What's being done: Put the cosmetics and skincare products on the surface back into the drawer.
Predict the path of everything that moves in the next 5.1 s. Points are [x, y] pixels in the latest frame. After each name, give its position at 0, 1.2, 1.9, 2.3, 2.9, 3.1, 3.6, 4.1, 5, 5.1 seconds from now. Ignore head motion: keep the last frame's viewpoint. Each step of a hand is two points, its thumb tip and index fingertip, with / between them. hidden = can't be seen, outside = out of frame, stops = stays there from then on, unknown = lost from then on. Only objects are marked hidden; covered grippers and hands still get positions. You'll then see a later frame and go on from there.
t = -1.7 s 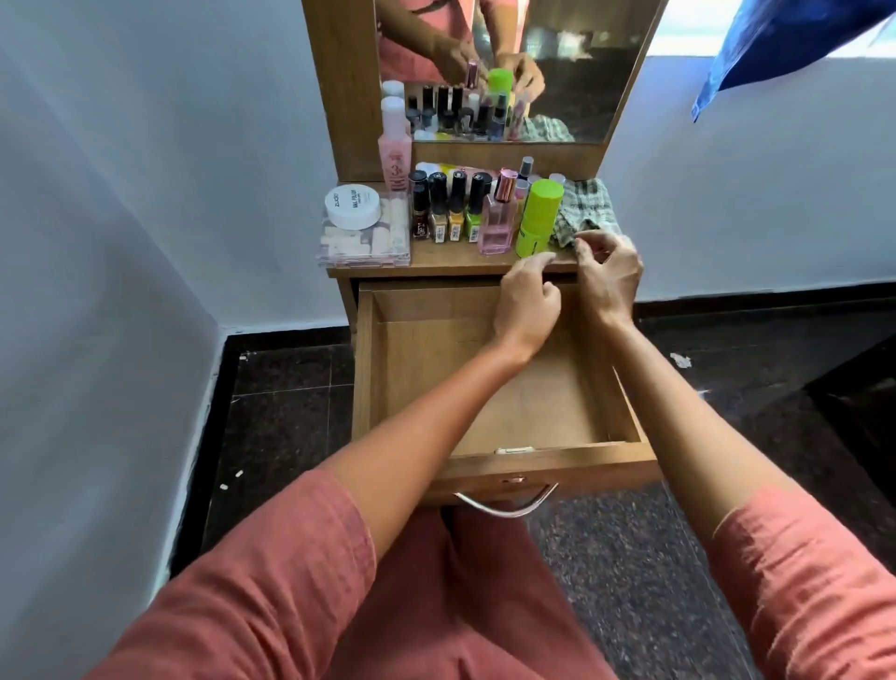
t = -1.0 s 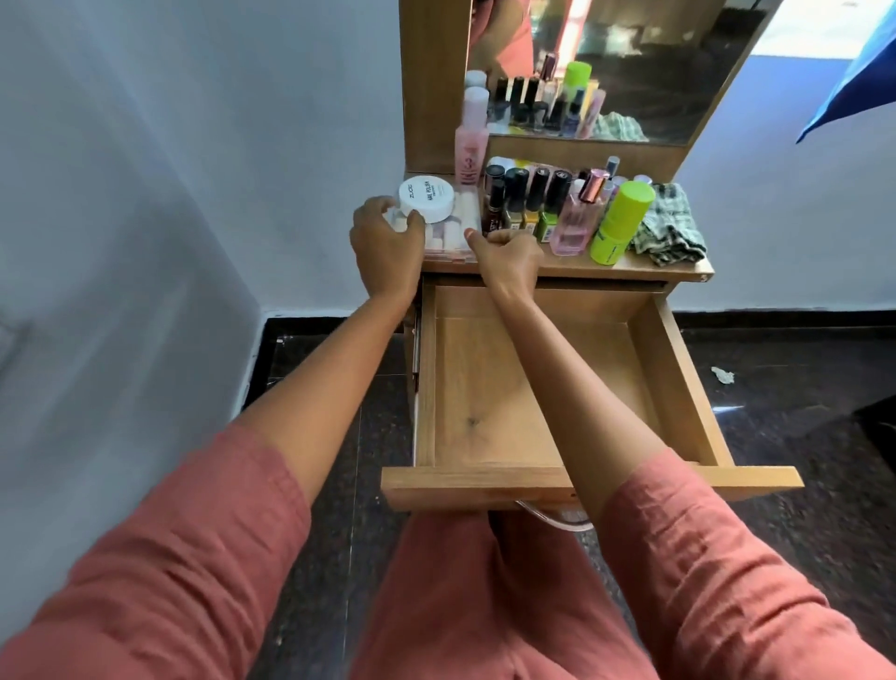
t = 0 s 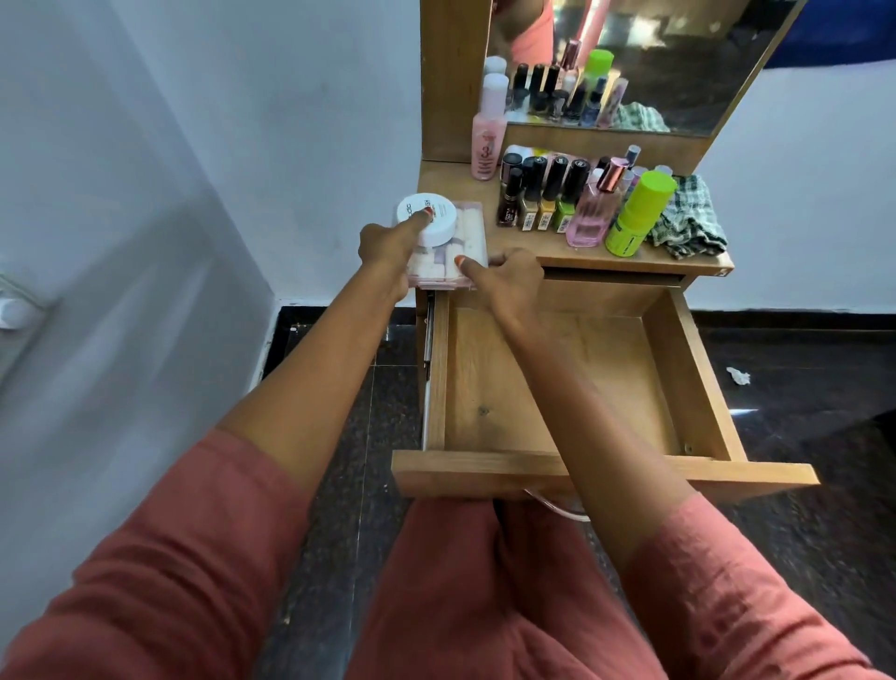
clear plastic box of false nails: [448, 251] [526, 373] [510, 367] [504, 357] [502, 353] [505, 351] [502, 361] [503, 361] [522, 350] [522, 350]
round white jar: [426, 217] [509, 338] [492, 338] [486, 327] [482, 321] [482, 321] [472, 307] stops
left hand: [433, 216]/[403, 229] [509, 339]/[482, 338] [491, 348]/[467, 335] [487, 346]/[465, 311] [475, 359]/[475, 307] [484, 348]/[486, 314] [476, 332]/[474, 312] [481, 331]/[473, 305] [581, 225]/[581, 173] [592, 213]/[594, 168]
right hand: [460, 257]/[476, 263] [534, 384]/[558, 393] [512, 379]/[538, 374] [502, 368]/[526, 365] [503, 362]/[522, 363] [506, 359]/[528, 365] [505, 325]/[488, 320] [503, 326]/[484, 326] [634, 225]/[676, 202] [630, 217]/[677, 194]

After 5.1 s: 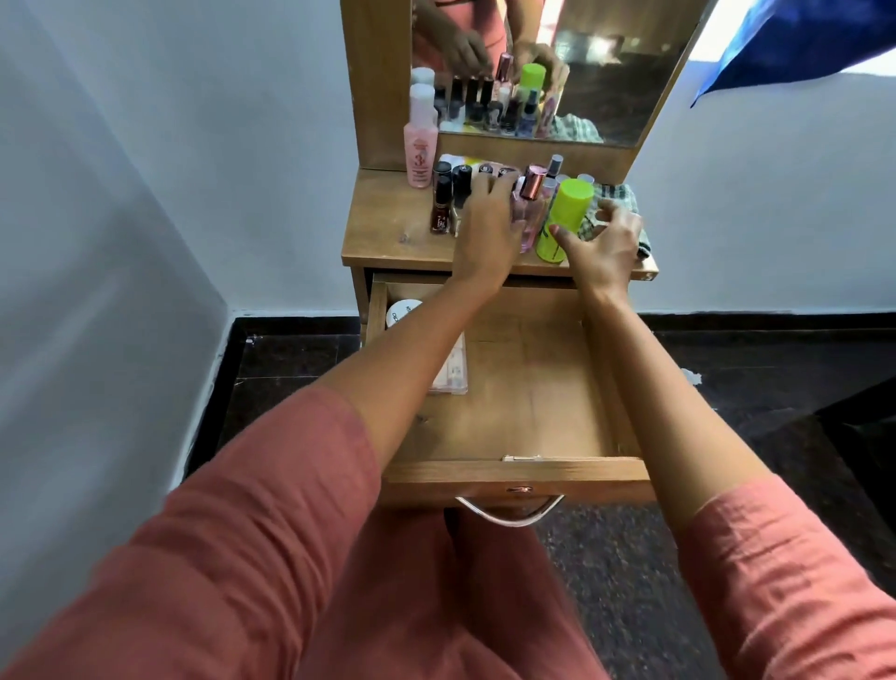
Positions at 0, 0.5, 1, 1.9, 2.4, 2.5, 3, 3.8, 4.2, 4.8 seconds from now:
pink perfume bottle: [529, 210] [536, 215] [541, 299] [559, 310] [561, 306] [561, 306] [559, 308] [550, 313] stops
lime green bottle: [564, 220] [564, 225] [572, 299] [583, 313] [584, 310] [583, 310] [585, 310] [596, 297] stops
yellow nail polish with black cap: [484, 171] [484, 171] [484, 171] [484, 171] [484, 171] [484, 171] [484, 171] [484, 171] [480, 208] [491, 247]
green nail polish with black cap: [508, 175] [508, 175] [508, 175] [508, 175] [508, 175] [508, 175] [508, 175] [508, 175] [498, 211] [510, 252]
left hand: [515, 219]/[516, 175] [535, 222]/[529, 213] [535, 301]/[537, 291] [546, 313]/[553, 295] [543, 309]/[548, 288] [543, 306]/[547, 288] [533, 314]/[543, 295] [453, 188]/[461, 156] [479, 169]/[487, 152] [499, 217]/[506, 201]
right hand: [554, 223]/[599, 201] [549, 229]/[581, 214] [558, 304]/[585, 280] [586, 320]/[604, 290] [588, 320]/[609, 290] [589, 319]/[610, 289] [590, 322]/[614, 285] [510, 192]/[505, 167] [509, 174]/[501, 151] [521, 222]/[513, 204]

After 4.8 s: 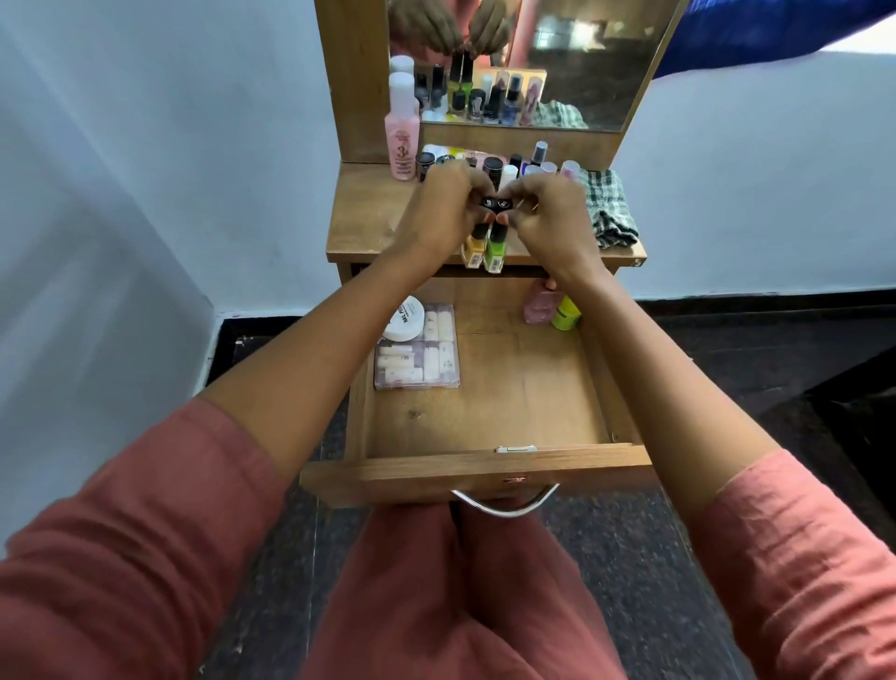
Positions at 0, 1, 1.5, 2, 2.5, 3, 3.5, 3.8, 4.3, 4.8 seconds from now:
yellow nail polish with black cap: [477, 238] [508, 312] stops
green nail polish with black cap: [497, 243] [523, 311] stops
dark red nail polish: hidden hidden hidden hidden hidden [430, 204] [464, 249] [473, 286] [478, 307] [478, 307]
beige nail polish with black cap: [446, 197] [446, 197] [446, 197] [446, 197] [446, 197] [447, 204] [483, 252] [490, 291] [496, 312] [492, 311]
left hand: [485, 207]/[491, 191] [512, 295]/[520, 282] [506, 293]/[512, 277] [487, 252]/[493, 236] [413, 183]/[419, 147] [416, 186]/[425, 166] [461, 225]/[472, 204] [471, 270]/[477, 255] [474, 297]/[481, 281] [471, 300]/[485, 282]
right hand: [507, 212]/[498, 194] [537, 291]/[527, 278] [542, 296]/[528, 277] [522, 264]/[513, 255] [453, 178]/[446, 134] [462, 192]/[452, 176] [488, 227]/[481, 201] [501, 275]/[495, 255] [503, 296]/[496, 280] [504, 292]/[500, 280]

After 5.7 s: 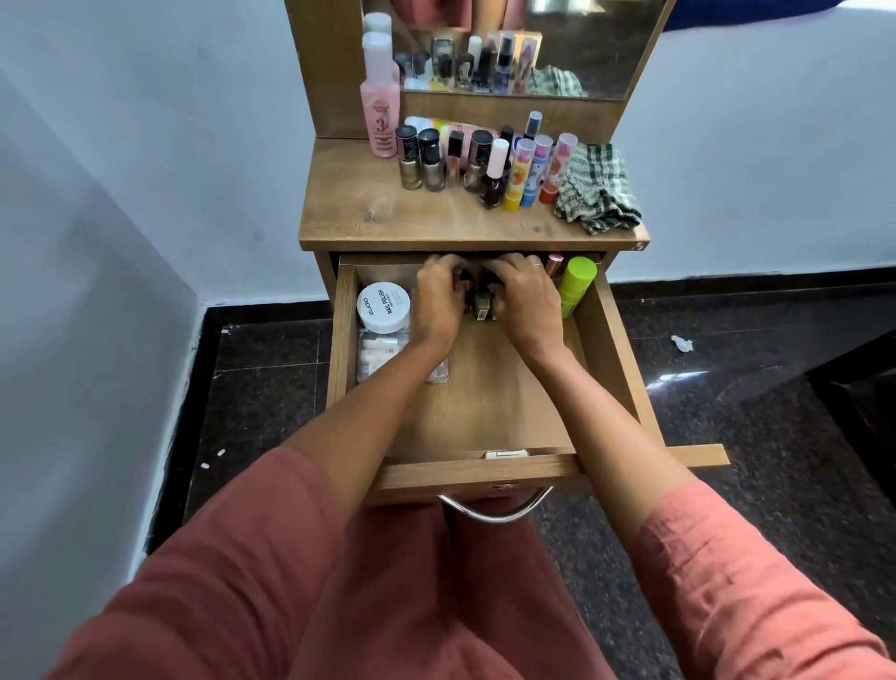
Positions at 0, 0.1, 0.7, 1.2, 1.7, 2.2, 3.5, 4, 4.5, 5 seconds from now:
blue lip balm tube: [535, 171] [535, 171] [535, 171] [535, 171] [560, 159] [560, 225] [569, 307] [564, 312] stops
red lip balm tube: [557, 168] [557, 168] [557, 168] [557, 168] [562, 171] [582, 213] [585, 310] stops
dark nail polish with white cap: [493, 174] [493, 174] [493, 174] [493, 174] [493, 174] [493, 174] [493, 174] [493, 174] [499, 167] [509, 190]
yellow lip balm tube: [518, 174] [518, 174] [518, 174] [518, 174] [518, 174] [518, 174] [518, 174] [518, 174] [519, 176] [530, 193]
left hand: [453, 286]/[464, 267] [453, 282]/[462, 263] [474, 220]/[486, 204] [534, 142]/[551, 106] [555, 131]/[556, 126] [575, 178]/[578, 170] [569, 301]/[571, 289] [553, 252]/[567, 243] [493, 156]/[499, 129] [510, 168]/[515, 159]
right hand: [503, 284]/[490, 258] [502, 283]/[490, 258] [519, 227]/[509, 215] [581, 158]/[579, 120] [577, 154]/[568, 136] [597, 192]/[590, 168] [590, 309]/[586, 297] [603, 258]/[587, 247] [529, 160]/[523, 125] [547, 166]/[533, 155]

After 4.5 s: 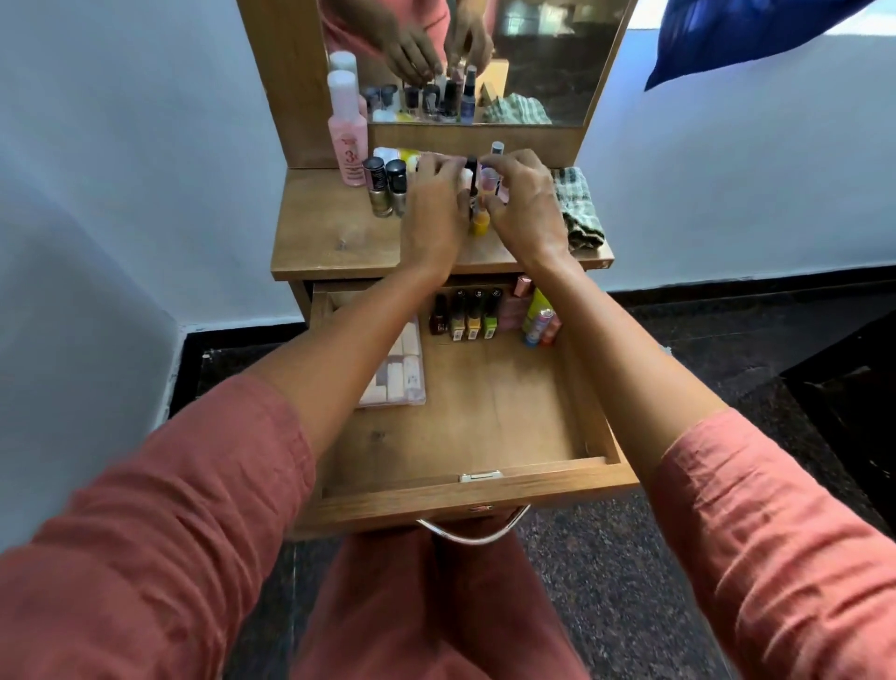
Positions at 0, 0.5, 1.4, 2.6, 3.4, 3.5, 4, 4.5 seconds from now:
dark nail polish with white cap: [465, 193] [475, 216] [511, 315] [507, 326] stops
yellow lip balm tube: [484, 202] [494, 219] [530, 325] [522, 335] [514, 333] stops
gold glitter nail polish: [378, 188] [378, 188] [378, 188] [378, 188] [378, 188] [378, 187] [393, 220] [455, 310]
silver glitter nail polish: [398, 188] [398, 188] [398, 188] [398, 188] [400, 189] [400, 188] [419, 225] [478, 308]
left hand: [459, 184]/[464, 157] [475, 195]/[480, 186] [514, 303]/[517, 295] [502, 294]/[506, 289] [372, 184]/[387, 161] [371, 181]/[384, 162] [398, 212]/[403, 186] [463, 307]/[462, 284]
right hand: [493, 187]/[486, 154] [509, 193]/[496, 183] [533, 308]/[528, 299] [521, 298]/[516, 286] [409, 173]/[392, 152] [409, 174]/[393, 162] [418, 218]/[409, 189] [484, 305]/[476, 279]

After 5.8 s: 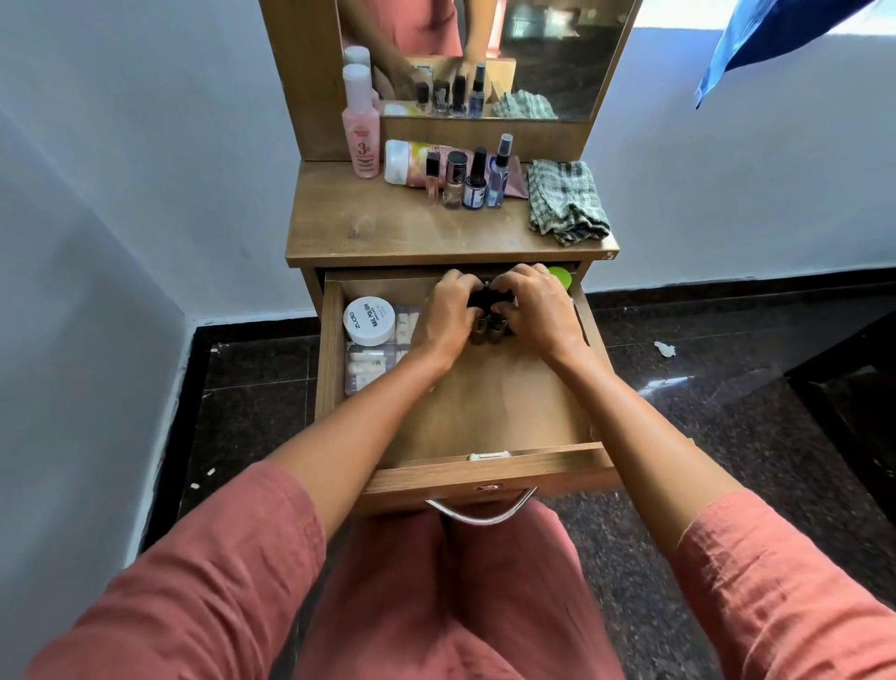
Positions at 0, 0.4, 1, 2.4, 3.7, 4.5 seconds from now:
small pink nail polish: [433, 175] [433, 175] [431, 182] [445, 321] stops
rose gold glitter nail polish: [454, 181] [454, 181] [453, 181] [463, 325] stops
left hand: [473, 309]/[478, 287] [429, 189]/[439, 184] [417, 166]/[432, 165] [435, 321]/[446, 312] [438, 278]/[447, 264] [475, 167]/[486, 150]
right hand: [500, 303]/[494, 281] [478, 195]/[467, 177] [465, 166]/[454, 162] [473, 318]/[455, 299] [490, 275]/[481, 261] [504, 157]/[495, 139]

